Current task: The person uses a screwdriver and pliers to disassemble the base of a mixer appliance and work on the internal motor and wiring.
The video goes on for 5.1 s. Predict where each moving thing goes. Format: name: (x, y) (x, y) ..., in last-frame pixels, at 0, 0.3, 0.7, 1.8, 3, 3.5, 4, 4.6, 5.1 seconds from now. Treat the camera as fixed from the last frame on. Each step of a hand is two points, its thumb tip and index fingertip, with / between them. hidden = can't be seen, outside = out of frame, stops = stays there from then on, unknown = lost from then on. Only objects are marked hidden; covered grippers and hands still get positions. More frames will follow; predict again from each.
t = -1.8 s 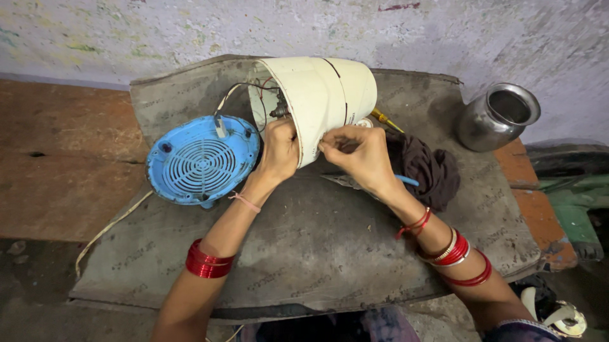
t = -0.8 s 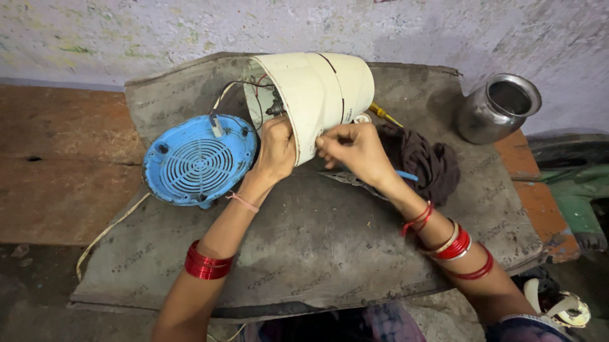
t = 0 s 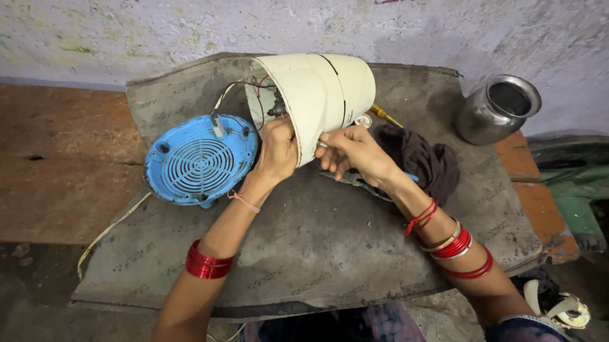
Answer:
rotary speed switch with wires: hidden hidden hidden hidden hidden hidden (279, 132) (216, 117) (207, 120)
left hand: (306, 129)/(308, 132) (304, 129)/(305, 132) (310, 127)/(310, 128) (308, 127)/(308, 129) (308, 125)/(308, 128) (305, 126)/(306, 121) (277, 111)/(284, 117) (201, 93)/(221, 105) (190, 102)/(209, 109)
right hand: (325, 136)/(320, 155) (323, 137)/(320, 148) (325, 147)/(325, 137) (323, 150)/(327, 138) (330, 149)/(329, 139) (328, 150)/(329, 138) (345, 163)/(340, 155) (357, 158)/(352, 156) (353, 159)/(347, 155)

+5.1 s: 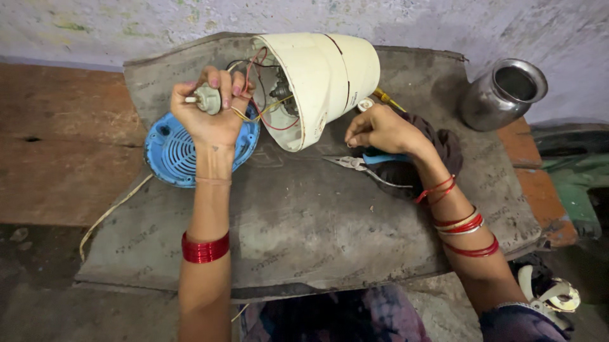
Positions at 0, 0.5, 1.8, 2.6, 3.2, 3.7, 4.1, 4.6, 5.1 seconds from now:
rotary speed switch with wires: (207, 100) (209, 101) (218, 101) (265, 114) (301, 129) (304, 131) (323, 109) stops
left hand: (190, 81)/(210, 88) (189, 80)/(212, 89) (194, 81)/(217, 87) (245, 89)/(270, 93) (287, 131)/(299, 95) (266, 97)/(275, 120) (271, 109)/(270, 100) (312, 161)/(314, 150) (309, 155)/(304, 145)
right hand: (355, 143)/(349, 139) (387, 118)/(386, 114) (350, 91)/(375, 45) (328, 124)/(329, 67) (298, 143)/(302, 113) (305, 142)/(311, 119) (321, 123)/(330, 95) stops

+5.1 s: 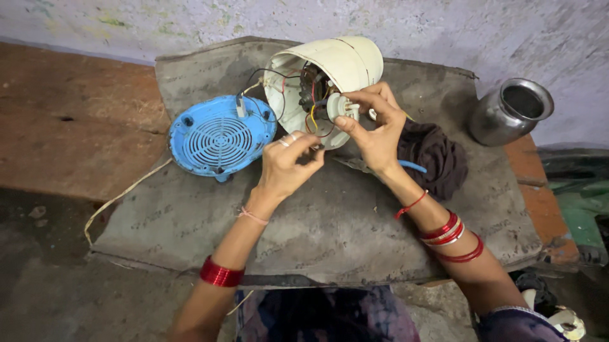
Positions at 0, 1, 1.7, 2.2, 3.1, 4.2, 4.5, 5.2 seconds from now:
rotary speed switch with wires: (339, 107) (325, 130) (277, 132) (259, 124) (249, 122) (267, 138) (299, 147) (361, 154)
left hand: (321, 151)/(317, 142) (314, 154)/(307, 148) (281, 131)/(279, 116) (235, 117)/(263, 111) (223, 116)/(265, 114) (252, 134)/(277, 120) (294, 149)/(307, 129) (359, 160)/(349, 138)
right hand: (336, 120)/(346, 98) (318, 144)/(334, 117) (306, 148)/(322, 129) (351, 116)/(358, 108) (345, 118)/(342, 117) (348, 124)/(361, 70) (365, 117)/(368, 70) (386, 118)/(393, 83)

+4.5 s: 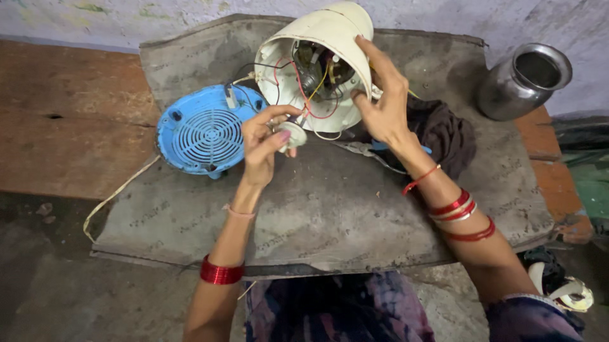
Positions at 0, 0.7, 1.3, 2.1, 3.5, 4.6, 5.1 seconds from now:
rotary speed switch with wires: (290, 134) (358, 137) (370, 114) (390, 94) (376, 93) (361, 101) (359, 103)
left hand: (284, 136)/(298, 113) (356, 143)/(344, 120) (336, 130)/(331, 106) (346, 138)/(343, 136) (344, 102)/(332, 93) (358, 121)/(349, 114) (348, 121)/(347, 113)
right hand: (361, 96)/(361, 42) (384, 95)/(390, 55) (356, 122)/(373, 96) (381, 108)/(390, 83) (391, 94)/(383, 85) (371, 111)/(368, 87) (363, 116)/(374, 83)

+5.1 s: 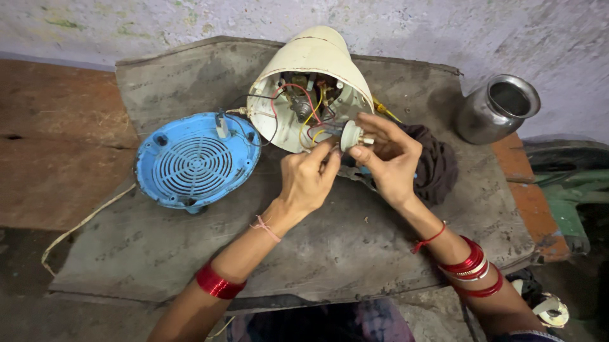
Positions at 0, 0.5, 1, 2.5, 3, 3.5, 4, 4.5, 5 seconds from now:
rotary speed switch with wires: (348, 135) (349, 141) (292, 117) (269, 122) (260, 126) (268, 126) (270, 117) (279, 127) (282, 125)
left hand: (337, 152)/(336, 144) (342, 154)/(350, 131) (302, 126)/(280, 97) (288, 126)/(263, 99) (263, 131)/(252, 105) (269, 129)/(267, 110) (267, 118)/(269, 103) (274, 116)/(287, 105) (268, 119)/(285, 106)
right hand: (353, 149)/(363, 116) (345, 155)/(355, 127) (359, 144)/(356, 131) (349, 159)/(352, 153) (350, 160)/(355, 155) (331, 190)/(344, 185) (329, 181)/(322, 175) (334, 169)/(329, 165) (333, 168)/(330, 164)

